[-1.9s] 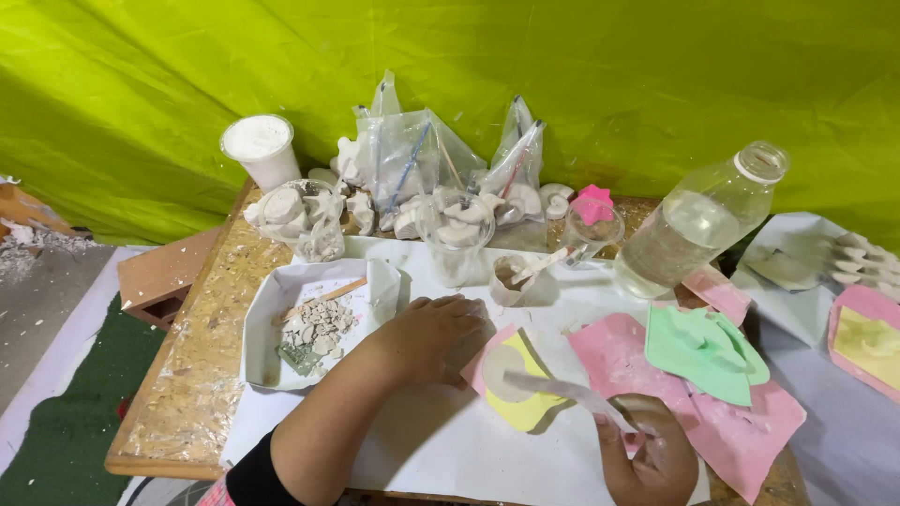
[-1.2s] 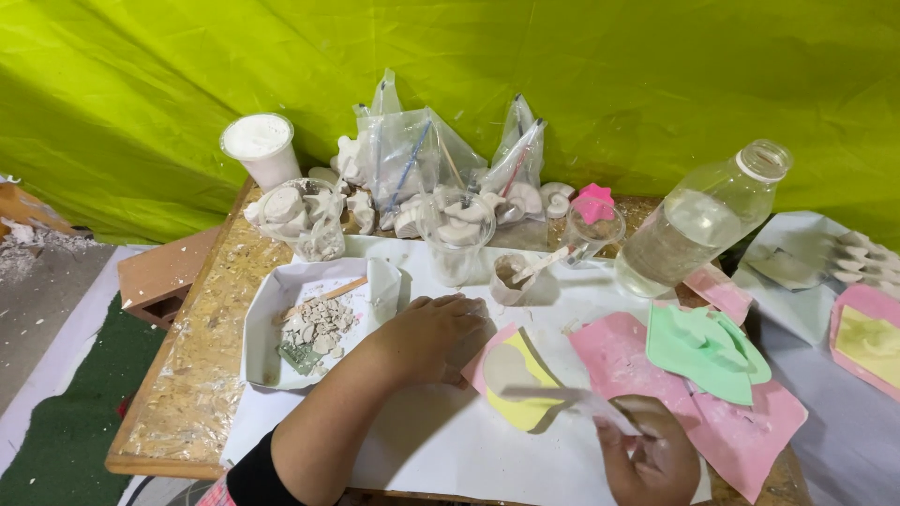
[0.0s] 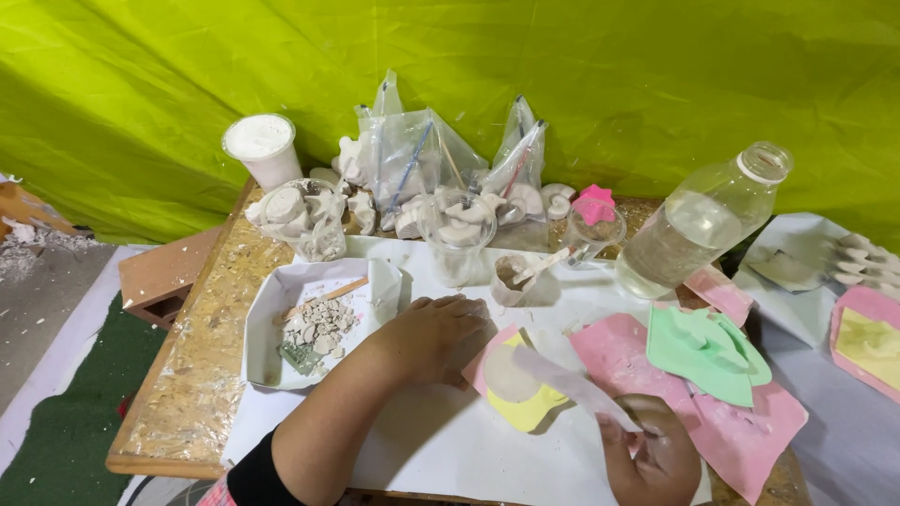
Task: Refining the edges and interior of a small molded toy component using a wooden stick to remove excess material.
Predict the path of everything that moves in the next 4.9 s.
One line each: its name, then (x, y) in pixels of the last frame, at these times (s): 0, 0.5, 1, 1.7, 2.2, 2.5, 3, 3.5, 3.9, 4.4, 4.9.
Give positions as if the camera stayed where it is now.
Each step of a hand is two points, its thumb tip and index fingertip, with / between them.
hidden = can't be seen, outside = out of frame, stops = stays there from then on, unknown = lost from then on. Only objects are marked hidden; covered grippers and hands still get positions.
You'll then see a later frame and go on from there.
translucent white sheet: (574, 385) (571, 382) (550, 432) (571, 396) (568, 389) (560, 426) (562, 432) (572, 399) (574, 395) (564, 394) (548, 448)
right hand: (605, 415)/(606, 414) (593, 424)/(597, 429) (571, 445)/(587, 449) (601, 427)/(603, 425) (599, 428)/(604, 437) (596, 431)/(591, 432) (587, 440)/(589, 437) (602, 431)/(604, 423) (605, 422)/(604, 416) (595, 443)/(611, 430) (584, 445)/(586, 450)

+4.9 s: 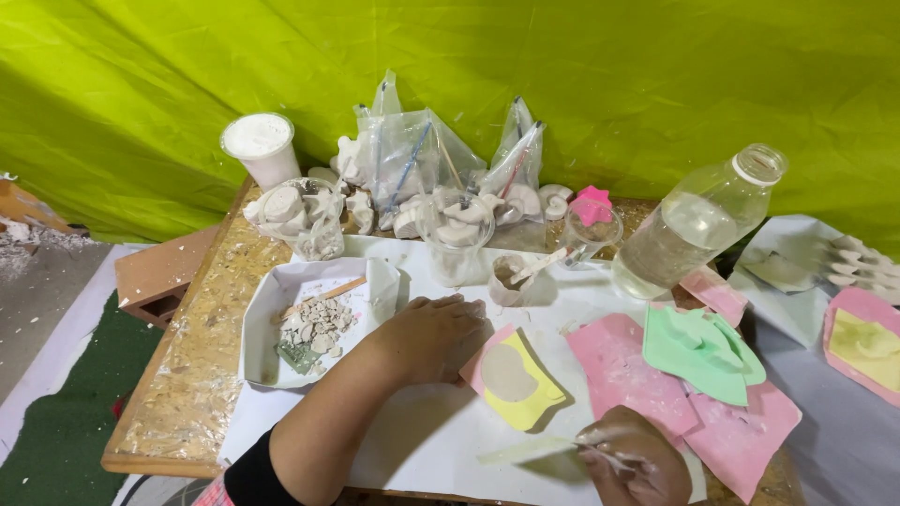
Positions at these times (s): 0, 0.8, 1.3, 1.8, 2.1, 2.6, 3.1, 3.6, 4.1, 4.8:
translucent white sheet: (546, 447) (557, 424) (567, 398) (543, 437) (532, 405) (556, 406) (561, 405) (562, 406) (566, 393) (539, 408)
right hand: (582, 444)/(584, 449) (593, 437)/(586, 440) (601, 437)/(598, 432) (572, 450)/(578, 441) (576, 443)/(582, 432) (588, 430)/(591, 426) (589, 431)/(598, 425) (594, 434)/(594, 428) (596, 431)/(595, 428) (582, 446)/(589, 440)

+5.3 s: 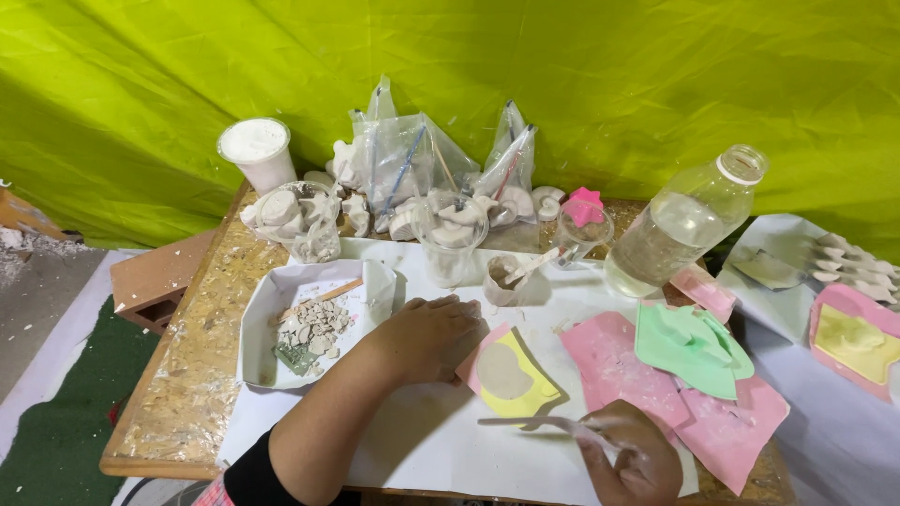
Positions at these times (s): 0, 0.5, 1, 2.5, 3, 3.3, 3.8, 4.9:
translucent white sheet: (548, 422) (572, 380) (542, 426) (553, 392) (545, 417) (542, 416) (560, 392) (562, 386)
right hand: (585, 434)/(578, 429) (597, 419)/(602, 415) (568, 439)/(575, 433) (582, 431)/(585, 427) (581, 427)/(584, 421) (577, 429)/(574, 424) (591, 418)/(589, 411) (593, 418)/(594, 411)

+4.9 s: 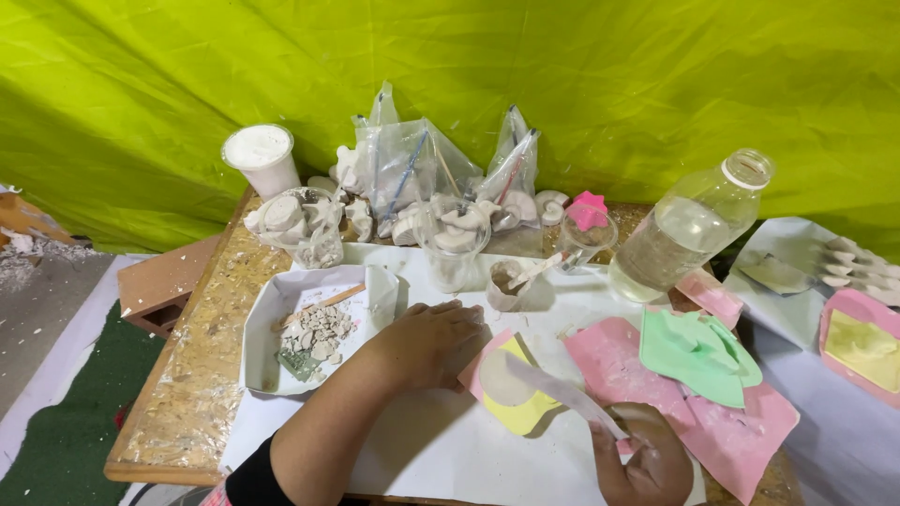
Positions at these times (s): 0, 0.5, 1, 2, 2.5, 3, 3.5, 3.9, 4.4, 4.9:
translucent white sheet: (565, 392) (549, 399) (537, 444) (565, 391) (543, 443) (567, 397) (573, 393) (566, 392) (536, 443) (554, 411)
right hand: (597, 425)/(598, 417) (581, 441)/(581, 434) (568, 448)/(576, 444) (585, 437)/(598, 429) (571, 449)/(578, 448) (602, 419)/(601, 423) (594, 428)/(597, 424) (588, 436)/(598, 426) (566, 455)/(585, 457) (591, 429)/(590, 424)

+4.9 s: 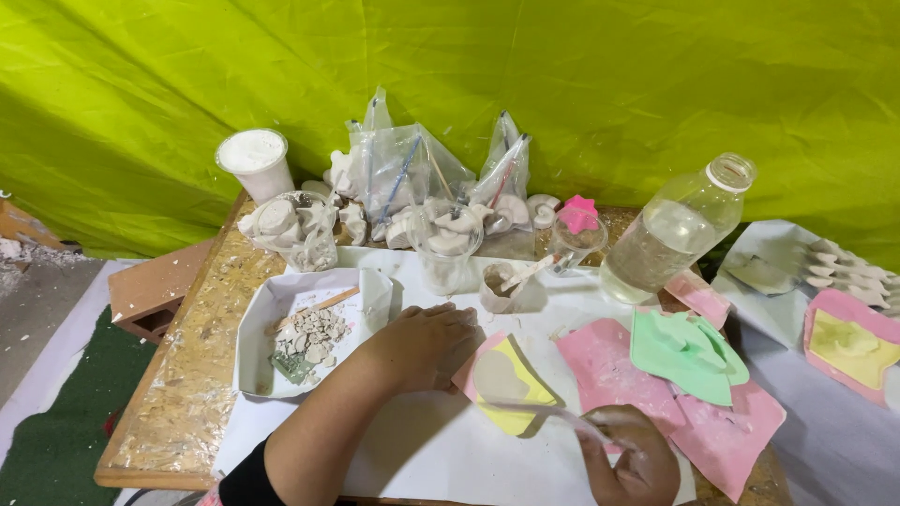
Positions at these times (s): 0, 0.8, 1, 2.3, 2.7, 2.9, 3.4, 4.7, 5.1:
translucent white sheet: (548, 410) (558, 392) (539, 427) (554, 400) (559, 391) (536, 429) (542, 414) (571, 382) (583, 379)
right hand: (584, 428)/(584, 423) (591, 420)/(596, 416) (561, 445)/(579, 443) (588, 424)/(589, 419) (584, 424)/(592, 418) (558, 445)/(573, 446) (578, 427)/(577, 422) (594, 414)/(606, 418) (601, 413)/(615, 407)

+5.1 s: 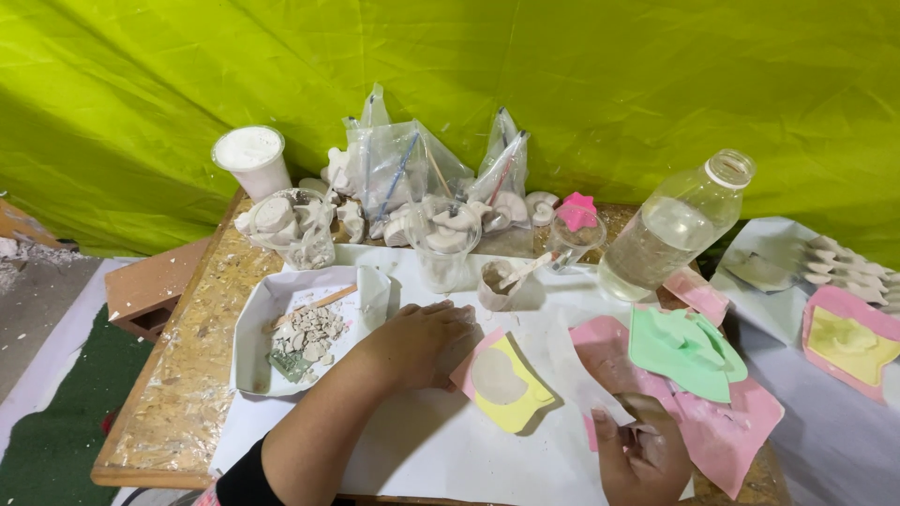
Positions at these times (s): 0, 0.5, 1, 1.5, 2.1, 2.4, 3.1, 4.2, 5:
translucent white sheet: (582, 377) (545, 398) (532, 450) (532, 467) (565, 394) (529, 415) (503, 455) (523, 392) (537, 389)
right hand: (600, 411)/(614, 404) (566, 435)/(582, 430) (556, 466)/(577, 460) (581, 462)/(582, 447) (581, 421)/(587, 425) (572, 425)/(580, 421) (546, 461)/(549, 443) (553, 439)/(558, 436) (555, 429)/(565, 429)

